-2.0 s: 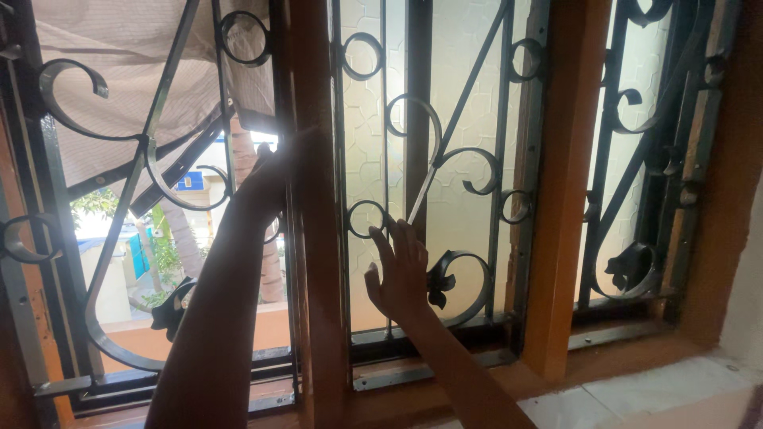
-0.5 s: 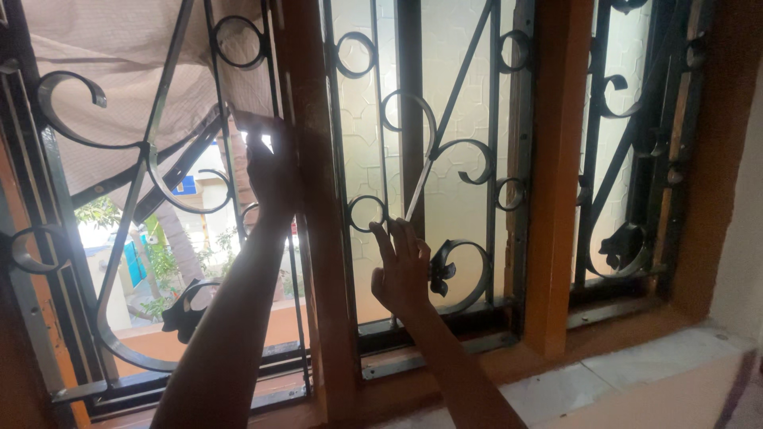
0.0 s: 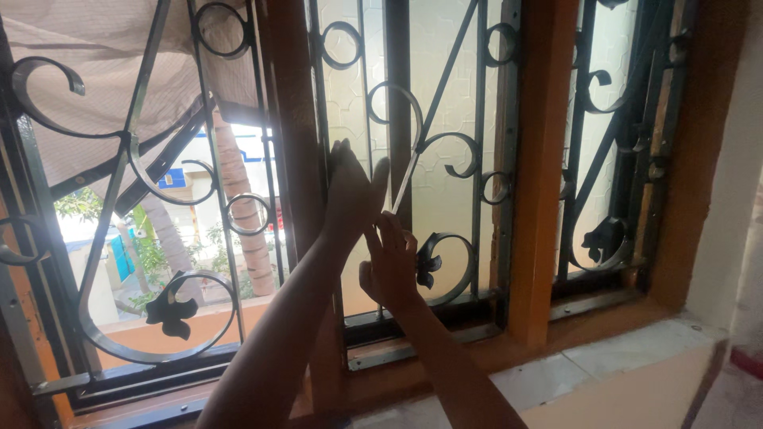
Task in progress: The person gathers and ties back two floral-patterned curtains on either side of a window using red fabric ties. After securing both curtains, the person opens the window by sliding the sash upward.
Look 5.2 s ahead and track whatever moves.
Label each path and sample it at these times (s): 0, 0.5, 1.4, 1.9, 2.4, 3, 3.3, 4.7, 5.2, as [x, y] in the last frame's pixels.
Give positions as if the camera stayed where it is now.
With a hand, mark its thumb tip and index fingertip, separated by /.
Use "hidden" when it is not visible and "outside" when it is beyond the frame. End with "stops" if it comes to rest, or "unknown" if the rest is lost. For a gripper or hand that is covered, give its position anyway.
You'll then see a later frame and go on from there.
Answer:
frosted glass sliding window sash: [598, 149] [598, 149] [598, 149] [598, 149] [598, 149] [591, 103] [592, 107] [588, 121] [588, 118]
left hand: [387, 165]/[349, 142] [348, 100]/[307, 128] [524, 201]/[511, 141] [590, 223]/[591, 181] [609, 191]/[623, 149] [586, 151]/[604, 103] [583, 150]/[603, 104] [567, 148]/[595, 98] [567, 144]/[591, 100]
right hand: [371, 260]/[368, 221] [365, 268]/[354, 224] [542, 274]/[545, 237] [648, 273]/[659, 240] [659, 194]/[666, 172] [626, 102]/[630, 96] [629, 107]/[632, 105] [620, 120]/[617, 103] [619, 117]/[617, 99]

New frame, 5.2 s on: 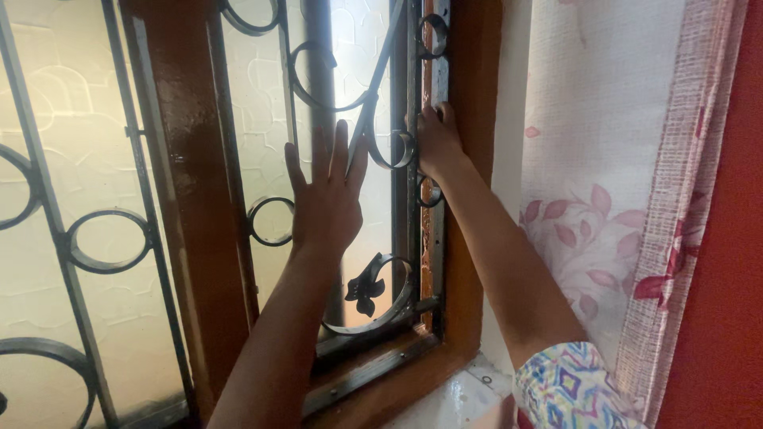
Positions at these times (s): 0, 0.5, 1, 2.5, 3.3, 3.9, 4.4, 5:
frosted glass sliding window sash: [364, 155] [361, 161] [356, 152] [306, 164] [131, 198] [21, 218] outside outside
left hand: [343, 187]/[357, 134] [341, 192]/[352, 140] [350, 191]/[353, 144] [355, 245]/[351, 202] [261, 305]/[252, 236] [271, 302]/[262, 240] [266, 304]/[256, 242] [260, 319]/[247, 254]
right hand: [416, 147]/[414, 127] [417, 121]/[419, 121] [391, 124]/[422, 117] [358, 248]/[358, 204] [347, 203]/[332, 211] [344, 204]/[305, 218] [282, 256]/[295, 230] [342, 235]/[294, 242]

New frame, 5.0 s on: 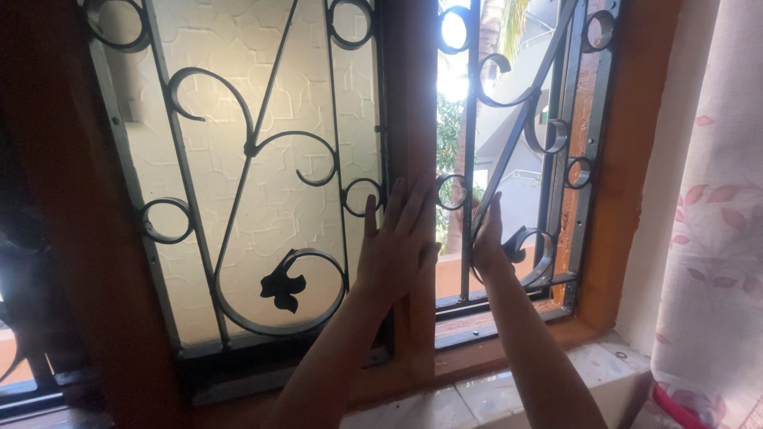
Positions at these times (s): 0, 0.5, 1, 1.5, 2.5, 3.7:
frosted glass sliding window sash: [256, 167] [273, 178] [283, 183] [287, 188] [304, 221] [304, 221]
left hand: [429, 247]/[426, 194] [361, 277]/[342, 230] [363, 289]/[343, 238] [374, 300]/[343, 240] outside/[361, 380] outside
right hand: [493, 192]/[450, 194] [458, 212]/[437, 204] [454, 211]/[426, 214] [456, 213]/[426, 216] [438, 398]/[456, 343] outside

